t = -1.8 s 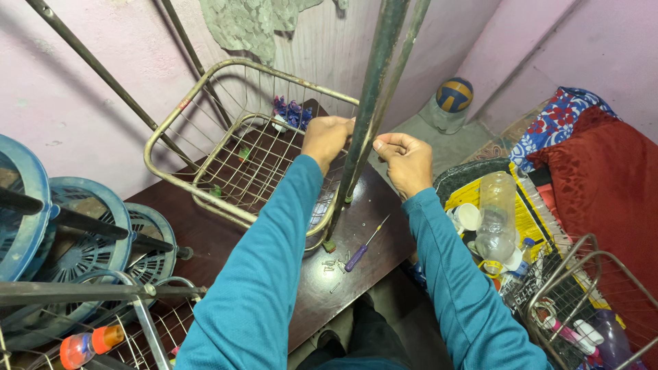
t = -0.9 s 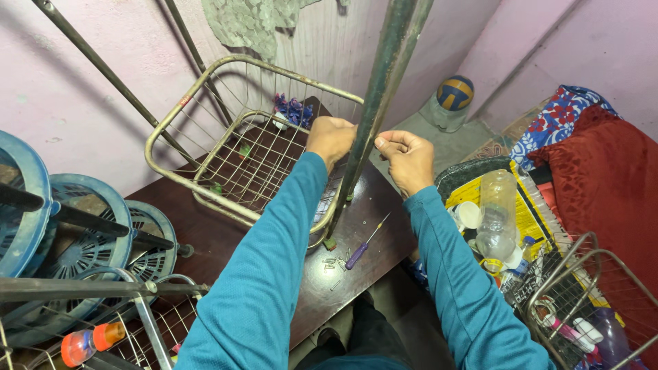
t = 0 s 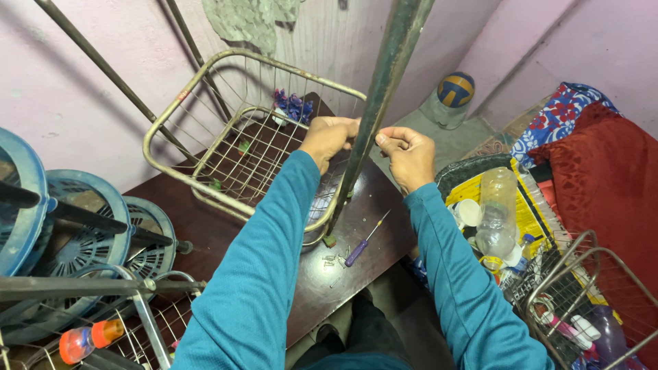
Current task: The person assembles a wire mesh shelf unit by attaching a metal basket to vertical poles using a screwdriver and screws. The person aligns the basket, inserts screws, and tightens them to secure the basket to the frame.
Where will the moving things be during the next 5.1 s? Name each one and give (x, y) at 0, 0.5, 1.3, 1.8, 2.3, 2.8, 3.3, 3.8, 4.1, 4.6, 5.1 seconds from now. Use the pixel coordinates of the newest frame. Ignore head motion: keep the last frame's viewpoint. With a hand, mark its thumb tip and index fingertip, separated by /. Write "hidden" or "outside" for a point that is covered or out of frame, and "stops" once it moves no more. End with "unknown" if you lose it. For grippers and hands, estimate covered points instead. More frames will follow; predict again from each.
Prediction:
small metal screw: hidden hidden hidden hidden (336, 227) (329, 224) (341, 204) stops
left hand: (358, 129)/(363, 130) (361, 123)/(361, 125) (275, 181)/(275, 178) (268, 185)/(268, 180) (321, 226)/(321, 217) (328, 218)/(327, 214) (325, 199)/(324, 195) (326, 198)/(327, 190) stops
right hand: (379, 139)/(381, 134) (378, 144)/(377, 143) (329, 271)/(332, 271) (330, 267)/(333, 269) (353, 228)/(348, 223) (348, 217)/(338, 221) (353, 203)/(349, 207) stops

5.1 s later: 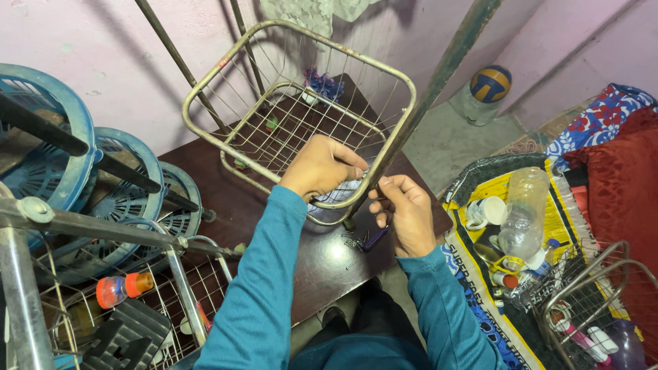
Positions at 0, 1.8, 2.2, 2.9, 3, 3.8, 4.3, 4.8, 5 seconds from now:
purple-handled screwdriver: (381, 233) (381, 233) (381, 233) (381, 233) (381, 233) (385, 223) (389, 214) (447, 197) (422, 181)
left hand: (358, 175)/(362, 166) (358, 174)/(366, 155) (360, 173)/(369, 154) (355, 167)/(364, 153) (356, 169)/(366, 155) (364, 173)/(361, 167) (359, 174)/(358, 164) (363, 163)/(352, 177) (361, 169)/(357, 170)
right hand: (385, 180)/(381, 186) (386, 178)/(379, 184) (385, 178)/(378, 184) (385, 178)/(379, 184) (385, 178)/(379, 183) (383, 215)/(388, 227) (387, 223)/(385, 236) (424, 201)/(415, 210) (391, 177)/(382, 187)

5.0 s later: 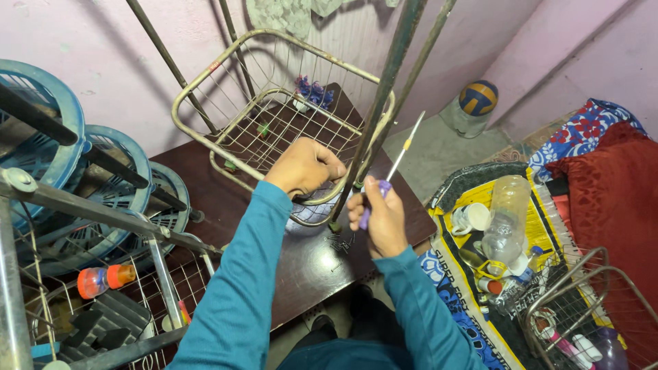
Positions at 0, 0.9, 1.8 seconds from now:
purple-handled screwdriver: (391, 175) (390, 226) (400, 226)
left hand: (344, 171)/(341, 173) (352, 189)/(339, 169) (354, 189)/(344, 171)
right hand: (373, 179)/(365, 190) (402, 240)/(389, 227) (413, 238)/(397, 223)

